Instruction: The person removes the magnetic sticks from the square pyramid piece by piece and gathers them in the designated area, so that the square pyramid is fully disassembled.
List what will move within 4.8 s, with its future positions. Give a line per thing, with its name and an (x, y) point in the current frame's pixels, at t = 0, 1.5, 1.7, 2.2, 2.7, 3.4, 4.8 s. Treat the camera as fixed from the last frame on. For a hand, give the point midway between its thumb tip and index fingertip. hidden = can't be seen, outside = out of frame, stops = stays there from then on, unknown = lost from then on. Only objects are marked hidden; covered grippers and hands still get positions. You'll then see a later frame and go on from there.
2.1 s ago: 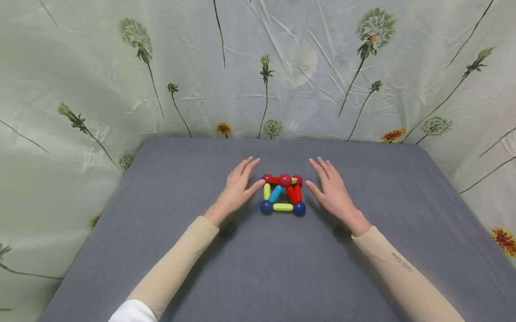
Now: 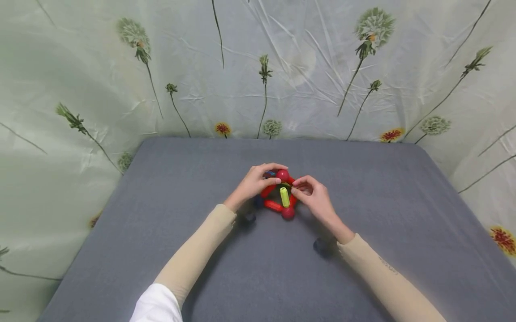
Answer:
red magnetic ball: (283, 175) (286, 181) (284, 173) (267, 161) (270, 161) stops
red magnetic ball: (289, 213) (258, 211) stops
dark blue magnetic ball: (258, 202) hidden hidden (260, 182) stops
dark blue magnetic ball: (270, 174) hidden hidden (295, 183) (294, 180) (293, 182) (289, 186)
red magnetic stick: (268, 191) (271, 179) (271, 179) (271, 179) (271, 179) (271, 179) (230, 163)
yellow-green magnetic stick: (285, 197) (267, 195) stops
red magnetic stick: (273, 207) hidden hidden (259, 196) stops
left hand: (282, 175) (287, 181) (284, 173) (266, 161) (269, 160) (265, 177) (231, 161)

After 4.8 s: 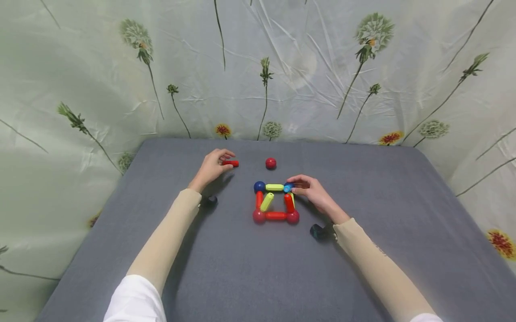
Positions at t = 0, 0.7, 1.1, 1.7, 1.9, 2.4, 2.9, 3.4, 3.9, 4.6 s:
yellow-green magnetic stick: (267, 202) (268, 200) (257, 189) (229, 167) stops
light blue magnetic stick: (287, 189) (287, 189) (287, 189) (287, 189) (287, 189) (287, 188) (266, 175) (228, 172) stops
red magnetic stick: (289, 203) (289, 203) (289, 203) (289, 203) (289, 203) (289, 203) (289, 203) (289, 203) (289, 203) (249, 182)
left hand: (232, 162) (267, 202) (255, 188) (221, 167) (221, 164) (279, 182) (257, 176) (218, 171) (279, 194) (242, 182)

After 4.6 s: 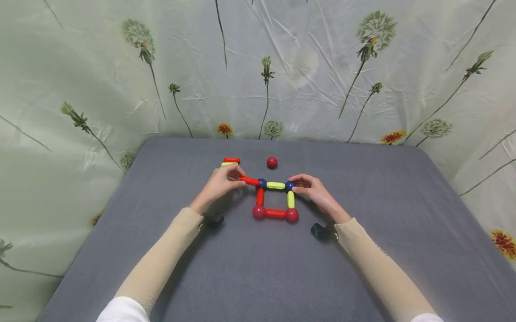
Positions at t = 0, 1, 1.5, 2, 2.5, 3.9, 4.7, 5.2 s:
dark blue magnetic ball: (262, 184) (262, 186) (259, 167) stops
red magnetic stick: (250, 181) (228, 174) stops
yellow-green magnetic stick: (276, 185) (276, 185) (276, 185) (276, 185) (278, 189) (228, 178) stops
red magnetic stick: (260, 198) (260, 198) (260, 198) (260, 198) (260, 198) (260, 203) (227, 184) (227, 184)
left hand: (243, 181) (264, 190) (260, 166) (266, 172) (275, 190) (260, 202) (220, 183) (263, 222)

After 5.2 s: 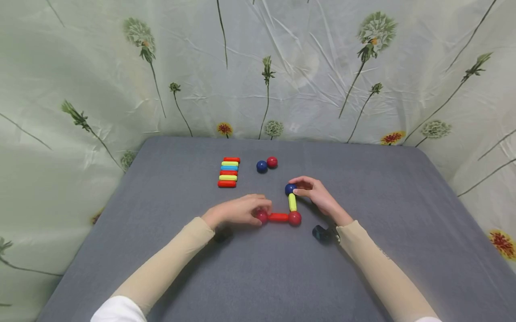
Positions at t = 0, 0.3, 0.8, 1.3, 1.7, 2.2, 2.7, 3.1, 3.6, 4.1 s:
red magnetic ball: (262, 216) (268, 195) (272, 175) stops
red magnetic ball: (294, 218) (294, 218) (294, 218) (294, 218) (294, 218) (288, 218) (270, 204) (269, 199) (261, 176) (262, 177)
dark blue magnetic ball: (290, 189) (290, 189) (290, 189) (290, 189) (290, 189) (291, 189) (299, 196) stops
red magnetic stick: (278, 217) (278, 217) (278, 217) (278, 217) (279, 214) (229, 191) (223, 189) stops
left hand: (263, 222) (269, 198) (272, 174) (278, 208) (280, 219) (227, 192) (251, 196) (270, 202) (260, 176) (283, 198)
right hand: (289, 187) (290, 188) (290, 188) (289, 187) (289, 187) (291, 188) (295, 192) stops

